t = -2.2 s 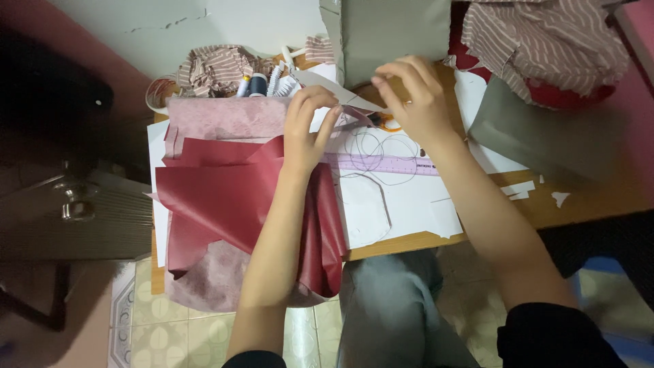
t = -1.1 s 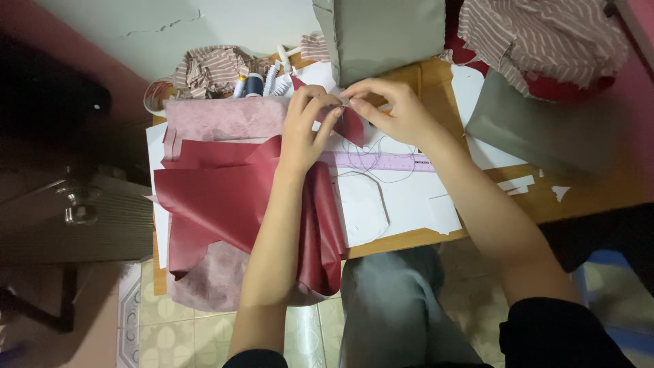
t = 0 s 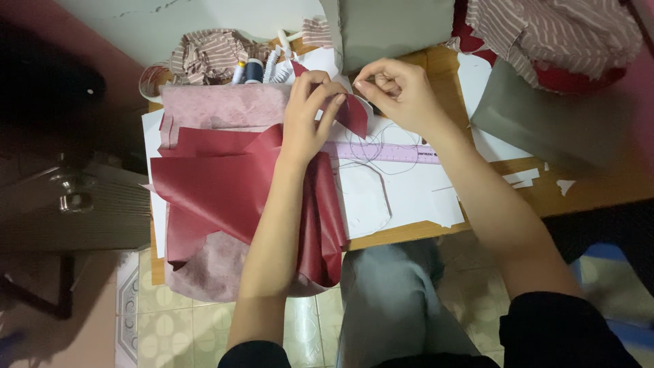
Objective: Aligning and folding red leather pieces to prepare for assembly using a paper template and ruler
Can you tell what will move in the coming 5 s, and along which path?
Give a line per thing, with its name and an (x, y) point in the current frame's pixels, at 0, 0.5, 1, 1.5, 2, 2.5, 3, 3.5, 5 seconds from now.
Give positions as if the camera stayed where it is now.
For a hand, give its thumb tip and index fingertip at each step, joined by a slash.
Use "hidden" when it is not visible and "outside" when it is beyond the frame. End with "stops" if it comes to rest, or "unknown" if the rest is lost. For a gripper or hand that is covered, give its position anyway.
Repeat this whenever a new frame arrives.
right hand: (360, 84)/(359, 84) (366, 74)/(366, 76) (369, 73)/(368, 74) (376, 65)/(375, 67) (371, 67)/(367, 43) (353, 90)/(353, 88) (358, 83)/(359, 84) (367, 70)/(368, 72) (353, 91)/(354, 91)

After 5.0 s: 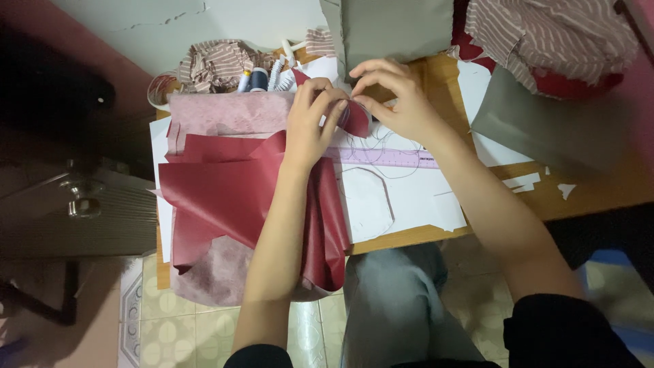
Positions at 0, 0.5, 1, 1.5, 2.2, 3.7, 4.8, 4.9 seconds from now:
right hand: (355, 97)/(356, 97) (359, 90)/(360, 92) (366, 80)/(369, 81) (357, 95)/(351, 85) (365, 83)/(368, 85) (403, 54)/(401, 56) (420, 43)/(437, 7) (397, 59)/(400, 24)

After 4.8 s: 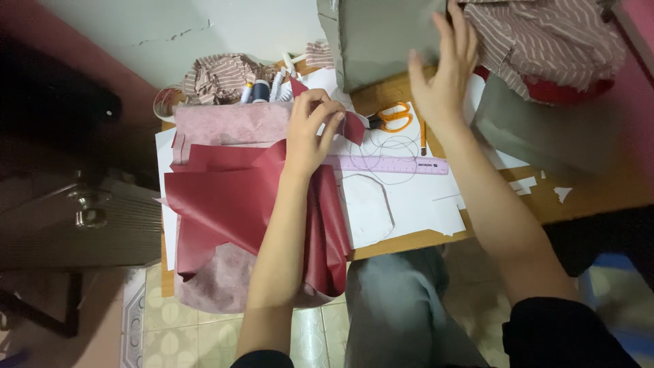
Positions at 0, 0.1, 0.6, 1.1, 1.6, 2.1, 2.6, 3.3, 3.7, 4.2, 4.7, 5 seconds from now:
right hand: (414, 53)/(429, 19) (392, 68)/(394, 36) (352, 109)/(352, 107) (358, 96)/(357, 96) (369, 87)/(370, 89) (372, 84)/(374, 87) (383, 75)/(383, 79) (401, 62)/(399, 66) (364, 92)/(355, 70) (351, 104)/(350, 104) (357, 96)/(353, 102) (355, 103)/(348, 90)

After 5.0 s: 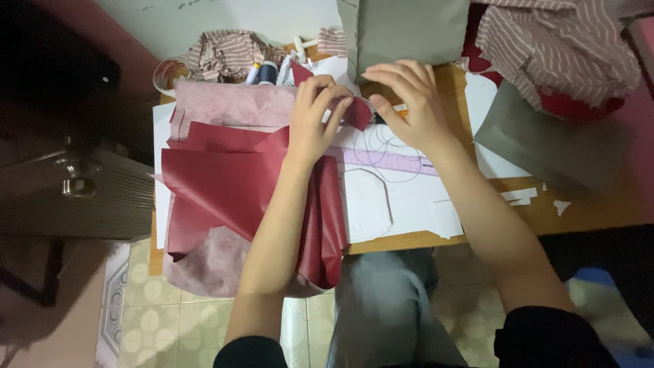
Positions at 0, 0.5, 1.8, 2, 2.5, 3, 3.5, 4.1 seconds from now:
small red leather piece: (342, 102) (338, 105) (355, 96) (353, 93) (355, 107) stops
left hand: (347, 98)/(348, 95) (350, 101)/(351, 97) (315, 79)/(323, 77) (312, 78)/(322, 74) (321, 84)/(323, 82) (316, 81)/(320, 81) (351, 96)/(342, 82) (343, 93)/(345, 89)
right hand: (370, 96)/(365, 82) (362, 101)/(362, 98) (397, 65)/(396, 67) (398, 64)/(397, 68) (389, 76)/(389, 75) (387, 76)/(388, 80) (377, 86)/(377, 86) (376, 86)/(374, 85)

